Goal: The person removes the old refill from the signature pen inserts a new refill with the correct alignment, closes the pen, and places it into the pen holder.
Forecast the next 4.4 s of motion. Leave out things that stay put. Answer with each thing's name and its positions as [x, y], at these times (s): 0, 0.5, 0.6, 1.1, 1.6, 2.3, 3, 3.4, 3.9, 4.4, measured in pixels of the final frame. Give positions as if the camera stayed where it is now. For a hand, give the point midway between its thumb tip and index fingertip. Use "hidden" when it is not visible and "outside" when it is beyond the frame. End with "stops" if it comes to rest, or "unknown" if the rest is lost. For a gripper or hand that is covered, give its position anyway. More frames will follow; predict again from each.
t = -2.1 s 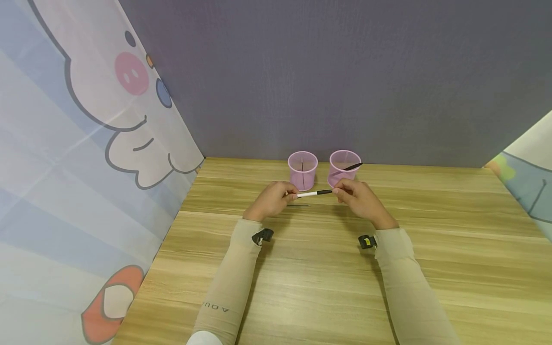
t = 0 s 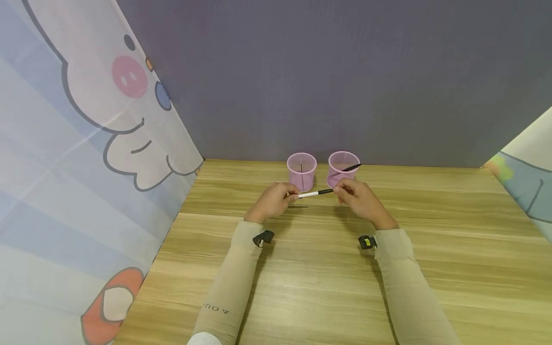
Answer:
white pen with black cap: [311, 194] [312, 193] [312, 192] [315, 191] [322, 188] [330, 182] [352, 164] [361, 160] [349, 170] [343, 173]
left hand: [299, 199] [300, 198] [300, 198] [303, 197] [307, 196] [309, 191] [299, 187] [287, 182] [279, 178] unknown
right hand: [338, 193] [338, 194] [339, 193] [342, 190] [350, 187] [359, 177] [382, 162] [388, 157] [372, 161] unknown

